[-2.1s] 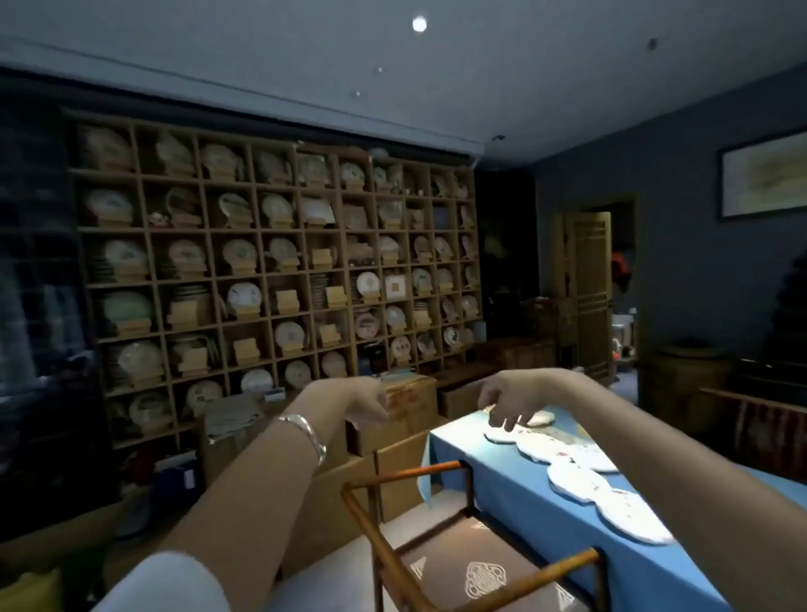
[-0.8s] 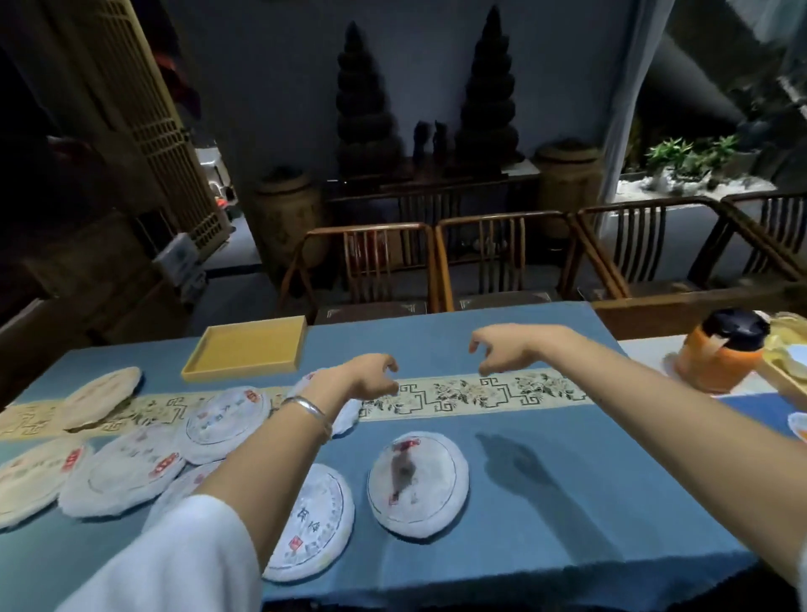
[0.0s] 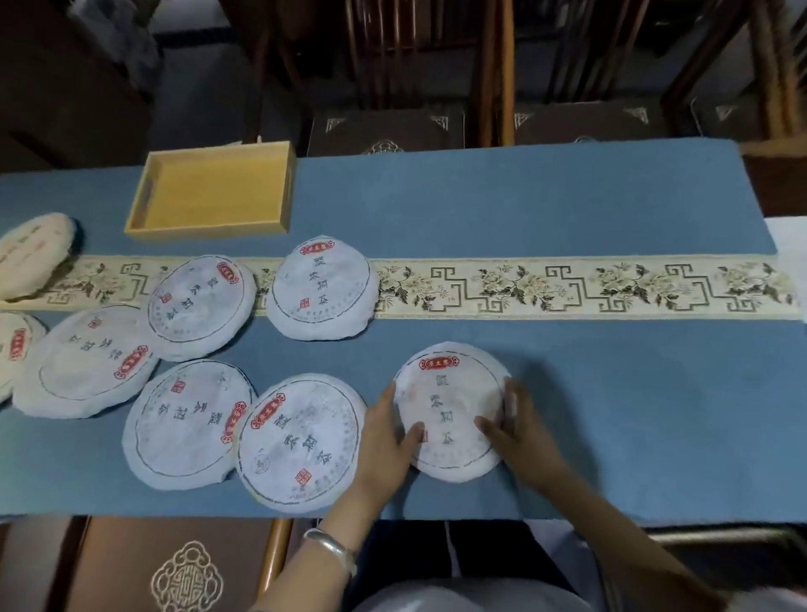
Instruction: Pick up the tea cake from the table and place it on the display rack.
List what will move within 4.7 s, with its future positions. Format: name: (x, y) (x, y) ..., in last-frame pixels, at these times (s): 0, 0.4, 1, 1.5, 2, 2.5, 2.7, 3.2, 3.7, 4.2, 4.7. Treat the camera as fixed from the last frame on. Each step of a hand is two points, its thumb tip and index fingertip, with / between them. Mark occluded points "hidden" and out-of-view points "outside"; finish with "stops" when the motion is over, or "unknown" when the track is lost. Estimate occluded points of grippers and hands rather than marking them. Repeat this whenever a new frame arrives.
white paper-wrapped tea cake with red label: (453, 411) (455, 410) (487, 347) (404, 339) (208, 554) hidden hidden hidden hidden hidden hidden
left hand: (423, 422)/(406, 381) (435, 425)/(409, 376) (442, 341)/(419, 299) (375, 378)/(333, 318) outside unknown
right hand: (476, 422)/(504, 380) (482, 424)/(508, 389) (523, 360)/(553, 325) (444, 315)/(439, 274) (281, 474)/(260, 407) unknown

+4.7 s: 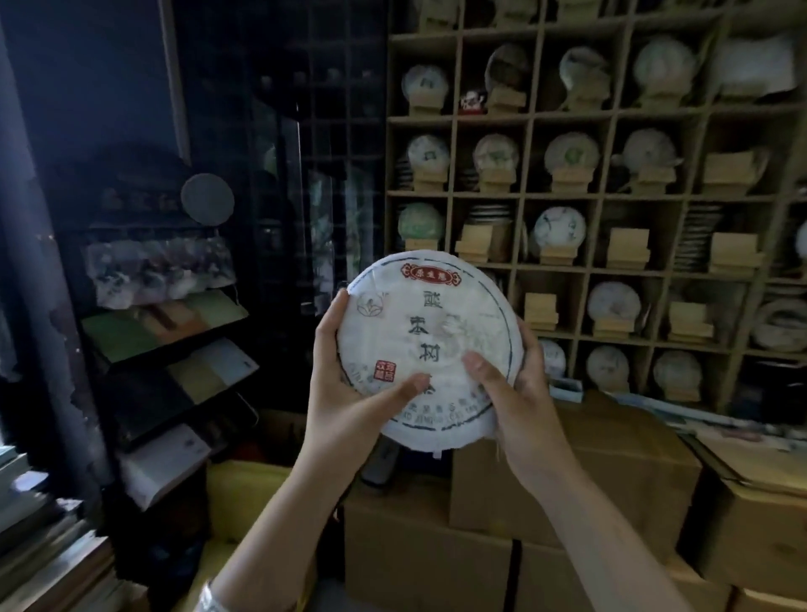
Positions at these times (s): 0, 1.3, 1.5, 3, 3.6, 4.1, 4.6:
white paper-wrapped tea cake with red label: (429, 350) (458, 234) (479, 228) (499, 210) (494, 206) (486, 210) (485, 213)
small wooden display stand: (474, 242) (474, 242) hidden (485, 250) stops
left hand: (428, 384)/(359, 295) (457, 239)/(441, 218) (455, 221)/(468, 233) (480, 248)/(474, 241) (486, 242)/(486, 236) stops
right hand: (466, 354)/(504, 311) (483, 242)/(496, 231) (499, 233)/(509, 223) (519, 214)/(533, 205) (516, 212)/(531, 201) (509, 216)/(524, 203) (511, 216)/(521, 210)

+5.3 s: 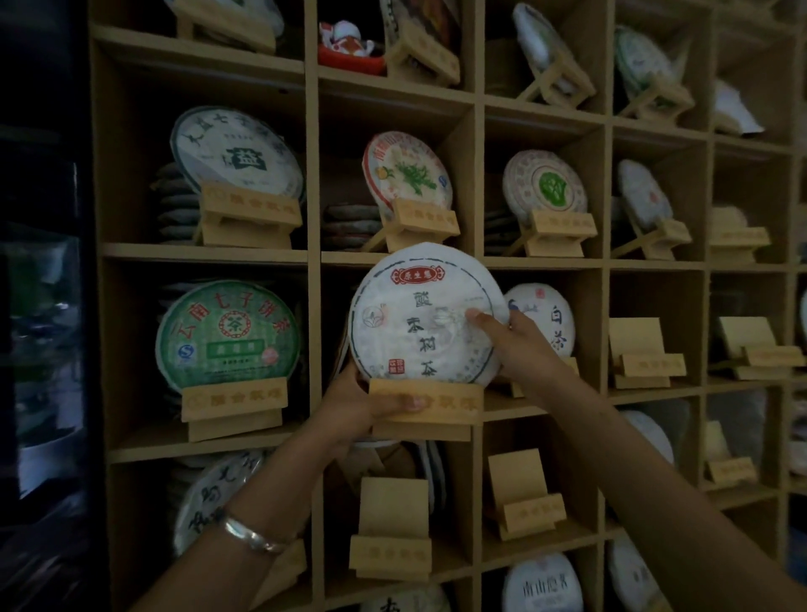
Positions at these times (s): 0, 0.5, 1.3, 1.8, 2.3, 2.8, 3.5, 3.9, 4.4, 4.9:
white paper-wrapped tea cake with red label: (427, 321) (397, 328) (387, 329) stops
small wooden display stand: (425, 408) (397, 400) (385, 395) stops
left hand: (426, 402)/(399, 353) (393, 395)/(377, 364) (370, 380)/(351, 360) (367, 399)/(348, 388) (451, 420)/(446, 428) outside unknown
right hand: (470, 308)/(463, 307) (429, 316)/(436, 318) (416, 328)/(429, 323) (422, 326)/(442, 322) (493, 404)/(497, 384) outside unknown

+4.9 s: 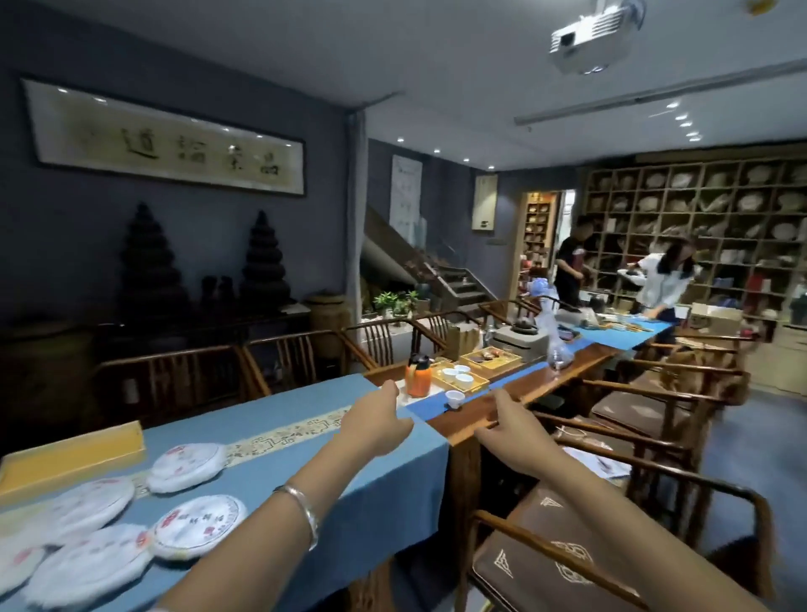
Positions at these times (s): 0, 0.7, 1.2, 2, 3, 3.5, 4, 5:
white paper-wrapped tea cake with red label: (197, 525) (197, 525) (197, 525) (203, 525) (151, 458) (117, 594) hidden hidden
left hand: (408, 415)/(398, 391) (200, 460)/(171, 458) (180, 524)/(148, 533) (193, 533)/(159, 550) (158, 462)/(92, 493) (211, 562)/outside unknown
right hand: (474, 427)/(480, 403) (282, 439)/(279, 424) (236, 463)/(231, 456) (208, 495)/(215, 493) (151, 430)/(126, 438) (114, 507)/(32, 538) unknown

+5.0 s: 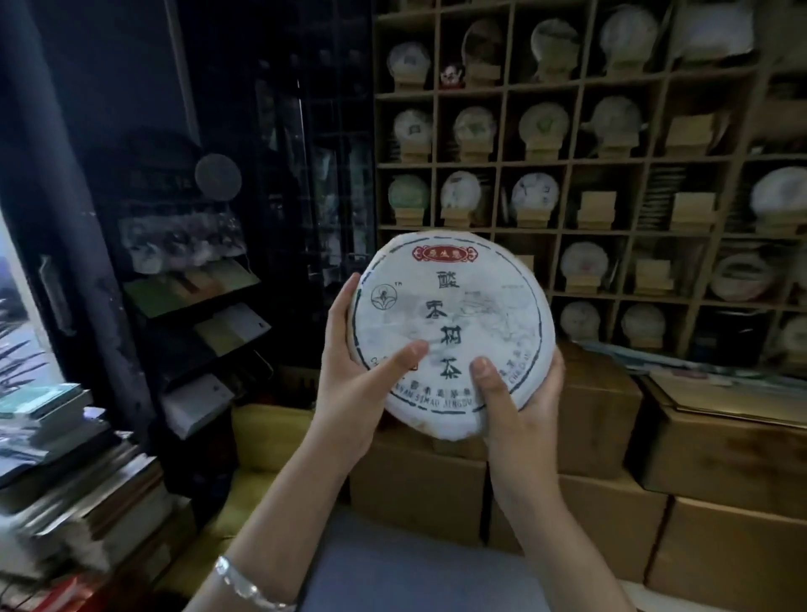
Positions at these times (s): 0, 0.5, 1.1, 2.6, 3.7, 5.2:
white paper-wrapped tea cake with red label: (451, 334) (355, 255) (396, 271) (482, 240) (487, 211) (469, 221)
small wooden display stand: (461, 266) (461, 266) (461, 266) (460, 274) (476, 247) (469, 250)
left hand: (423, 344)/(367, 278) (337, 258)/(316, 218) (388, 276)/(373, 251) (457, 276)/(446, 267) (467, 241)/(473, 235) (463, 245)/(468, 241)
right hand: (477, 358)/(525, 319) (384, 246)/(398, 226) (408, 265)/(423, 254) (494, 244)/(505, 239) (501, 215)/(514, 205) (489, 217)/(490, 218)

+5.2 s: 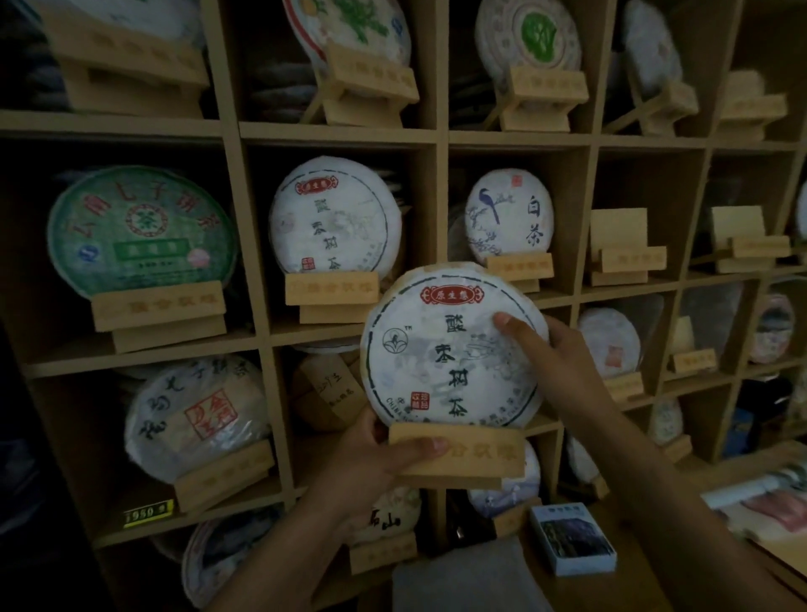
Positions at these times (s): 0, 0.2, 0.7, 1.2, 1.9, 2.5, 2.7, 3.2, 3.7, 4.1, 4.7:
white paper-wrapped tea cake with red label: (455, 353) (424, 361) (376, 391) (363, 398) (347, 391) (348, 391) (348, 391) (345, 390) hidden hidden hidden
small wooden display stand: (456, 454) (429, 461) (382, 471) (370, 468) (354, 455) (351, 453) (350, 452) (333, 453) hidden hidden hidden
left hand: (446, 456)/(425, 402) (419, 456)/(396, 406) (373, 462)/(354, 427) (361, 463)/(346, 436) (346, 444)/(319, 425) (337, 445)/(320, 438) (328, 457)/(307, 453) (423, 449)/(411, 426) outside unknown
right hand: (500, 314)/(495, 314) (472, 327)/(462, 330) (412, 369)/(409, 372) (397, 387)/(395, 383) (379, 385)/(390, 375) (374, 388)/(402, 378) (387, 395)/(419, 377) (496, 435)/(506, 402) outside unknown

